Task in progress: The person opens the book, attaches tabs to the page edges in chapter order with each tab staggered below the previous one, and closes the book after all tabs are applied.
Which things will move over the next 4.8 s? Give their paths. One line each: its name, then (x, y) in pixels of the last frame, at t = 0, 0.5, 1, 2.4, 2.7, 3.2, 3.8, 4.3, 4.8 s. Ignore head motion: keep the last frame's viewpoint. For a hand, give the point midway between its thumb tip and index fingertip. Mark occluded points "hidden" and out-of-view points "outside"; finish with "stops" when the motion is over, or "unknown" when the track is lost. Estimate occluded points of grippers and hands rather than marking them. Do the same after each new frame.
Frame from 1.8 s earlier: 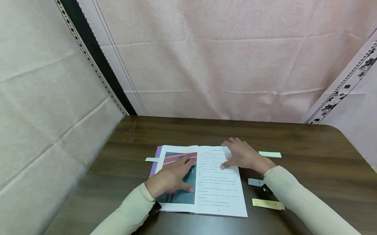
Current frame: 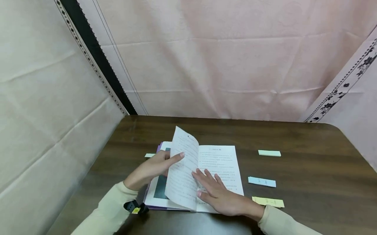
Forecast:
left hand: (183, 157) (163, 176) (178, 169) (191, 175) stops
right hand: (193, 182) (194, 187) (198, 185) (219, 154) stops

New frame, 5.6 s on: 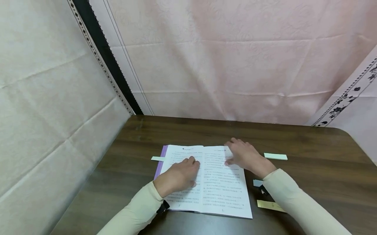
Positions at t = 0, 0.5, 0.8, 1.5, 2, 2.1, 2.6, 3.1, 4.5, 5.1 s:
blue sticky tab pad: (258, 183) (258, 183) (258, 183) (258, 183) (258, 183) (258, 183) (258, 183) (258, 183) (239, 182) (210, 184)
left hand: (197, 176) (208, 171) (201, 163) (172, 167) (177, 167) (188, 176) (196, 182) (197, 183) (197, 182) (202, 180)
right hand: (224, 154) (221, 161) (205, 179) (195, 192) (201, 193) (200, 193) (202, 193) (225, 186) (241, 185) (218, 186)

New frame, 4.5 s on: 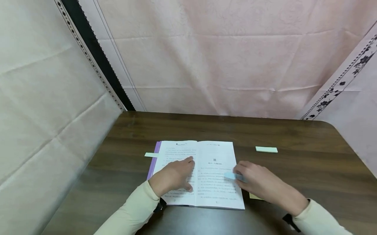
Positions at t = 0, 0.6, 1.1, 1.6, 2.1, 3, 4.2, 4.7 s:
blue sticky tab pad: (234, 176) (210, 180) (209, 180) (208, 180) (211, 181) (216, 181) stops
single blue sticky tab: hidden hidden hidden hidden (219, 177) (242, 170) stops
left hand: (192, 178) (196, 175) (203, 177) (205, 179) (206, 182) stops
right hand: (234, 179) (212, 180) (212, 181) (211, 181) (219, 178) (237, 171) (236, 168) (215, 182)

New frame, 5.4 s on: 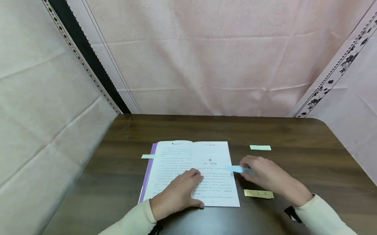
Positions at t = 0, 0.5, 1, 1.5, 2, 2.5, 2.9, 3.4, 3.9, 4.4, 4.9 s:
blue sticky tab pad: (244, 170) (264, 172) (262, 174) stops
left hand: (202, 193) (203, 198) (204, 199) (205, 198) (204, 198) (206, 196) (206, 172) (204, 162) (169, 177) (150, 183) (163, 180)
right hand: (240, 174) (260, 174) (252, 163) (219, 148) (216, 150) (215, 149) (215, 141) (204, 165) (191, 179) (188, 183) (189, 181)

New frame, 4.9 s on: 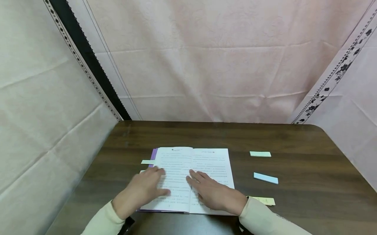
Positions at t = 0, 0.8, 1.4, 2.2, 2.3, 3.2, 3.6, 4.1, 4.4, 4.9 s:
left hand: (164, 186) (187, 179) (187, 179) (187, 179) (187, 180) (189, 161) (175, 161) (160, 177) (154, 173) (187, 182)
right hand: (190, 186) (193, 187) (216, 159) (215, 160) (215, 159) (194, 180) (182, 189) (181, 197) (186, 198) (192, 196)

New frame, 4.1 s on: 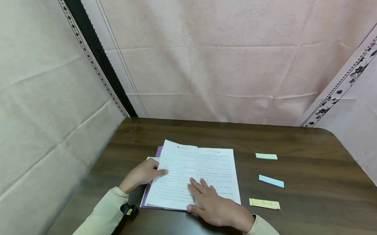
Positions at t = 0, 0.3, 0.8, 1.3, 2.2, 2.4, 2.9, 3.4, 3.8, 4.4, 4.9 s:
left hand: (164, 174) (159, 171) (191, 181) (191, 182) (191, 183) (191, 184) (195, 182) (201, 184) (211, 183) (175, 161) (161, 171)
right hand: (185, 196) (190, 196) (196, 195) (206, 174) (216, 157) (218, 151) (224, 164) (227, 162) (226, 160) (189, 180) (190, 192)

